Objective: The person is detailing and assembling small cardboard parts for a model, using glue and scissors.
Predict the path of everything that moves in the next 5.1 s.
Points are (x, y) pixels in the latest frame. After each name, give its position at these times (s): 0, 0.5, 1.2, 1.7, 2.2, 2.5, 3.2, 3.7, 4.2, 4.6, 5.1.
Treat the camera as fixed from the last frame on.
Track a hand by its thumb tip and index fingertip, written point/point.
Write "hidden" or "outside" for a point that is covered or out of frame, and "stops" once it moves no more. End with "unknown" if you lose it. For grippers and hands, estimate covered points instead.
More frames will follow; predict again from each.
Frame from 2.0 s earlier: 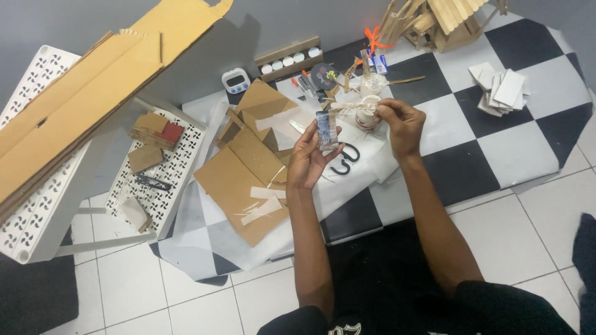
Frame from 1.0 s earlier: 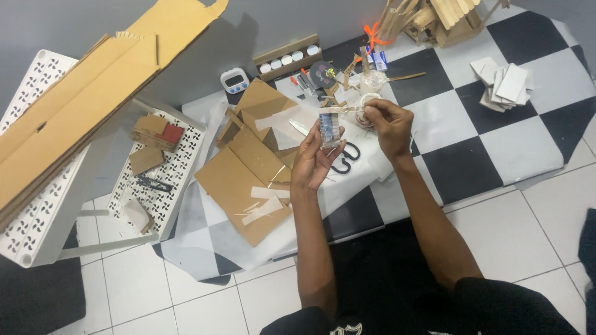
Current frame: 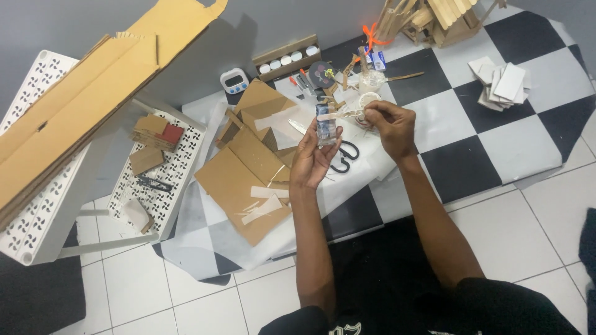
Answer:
small cardboard piece with blue print: (326, 125) (324, 124) (329, 126) (333, 129) (332, 129) (334, 131) (308, 128) (311, 137) (320, 123) (304, 135) (301, 138)
left hand: (311, 129)/(318, 115) (310, 129)/(317, 116) (316, 132)/(322, 119) (321, 133)/(324, 118) (321, 135)/(323, 118) (323, 137)/(325, 120) (290, 134)/(299, 130) (290, 135)/(306, 135) (288, 132)/(307, 123) (279, 137)/(298, 127) (282, 139)/(293, 132)
right hand: (366, 111)/(363, 111) (369, 107)/(365, 106) (370, 107)/(368, 106) (369, 111)/(365, 111) (375, 107)/(371, 106) (375, 109)/(372, 108) (368, 109)/(364, 100) (331, 134)/(304, 118) (314, 139)/(325, 100) (328, 136)/(330, 114) (333, 147)/(339, 115)

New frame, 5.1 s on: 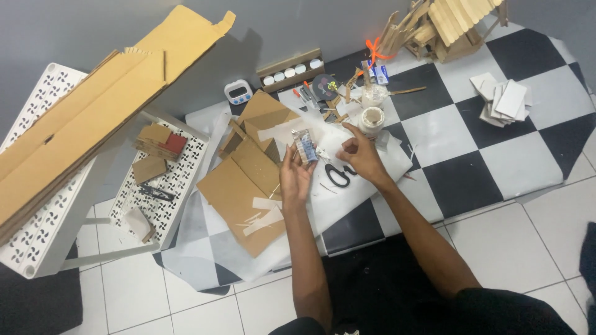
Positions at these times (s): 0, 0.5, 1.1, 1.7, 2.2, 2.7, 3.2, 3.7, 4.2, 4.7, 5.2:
small cardboard piece with blue print: (305, 147) (325, 148) (326, 148) (324, 140) (325, 138) (327, 131) (327, 128) (327, 126) (326, 120) stops
small white paper piece: (333, 144) (326, 149) (327, 148) (324, 139) (325, 137) (327, 130) (327, 128) (327, 126) (326, 120) stops
left hand: (286, 148)/(297, 141) (307, 148)/(315, 141) (320, 150)/(319, 146) (328, 138)/(315, 135) (326, 137)/(314, 134) (319, 127)/(311, 126) (318, 125)/(310, 123) (318, 123)/(311, 120) (316, 117)/(311, 114) (319, 113)/(311, 110) (328, 121)/(318, 114)
right hand: (337, 157)/(343, 126) (328, 152)/(342, 124) (327, 152)/(341, 125) (333, 153)/(336, 138) (335, 153)/(337, 132) (335, 145)/(337, 124) (335, 144)/(342, 115) (335, 139)/(339, 117) (333, 137)/(342, 107) (333, 128)/(332, 127) (334, 132)/(334, 131)

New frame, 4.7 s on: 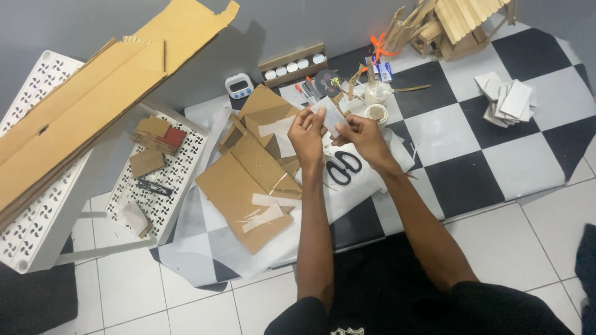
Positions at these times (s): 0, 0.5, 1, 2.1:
small cardboard piece with blue print: (330, 116) (333, 117) (329, 119) (299, 132)
left hand: (321, 111)/(314, 108) (330, 118)/(320, 112) (325, 117)/(318, 113) (301, 137)/(301, 135)
right hand: (336, 126)/(334, 125) (336, 131)/(337, 129) (333, 132)/(335, 122) (334, 166)/(338, 152)

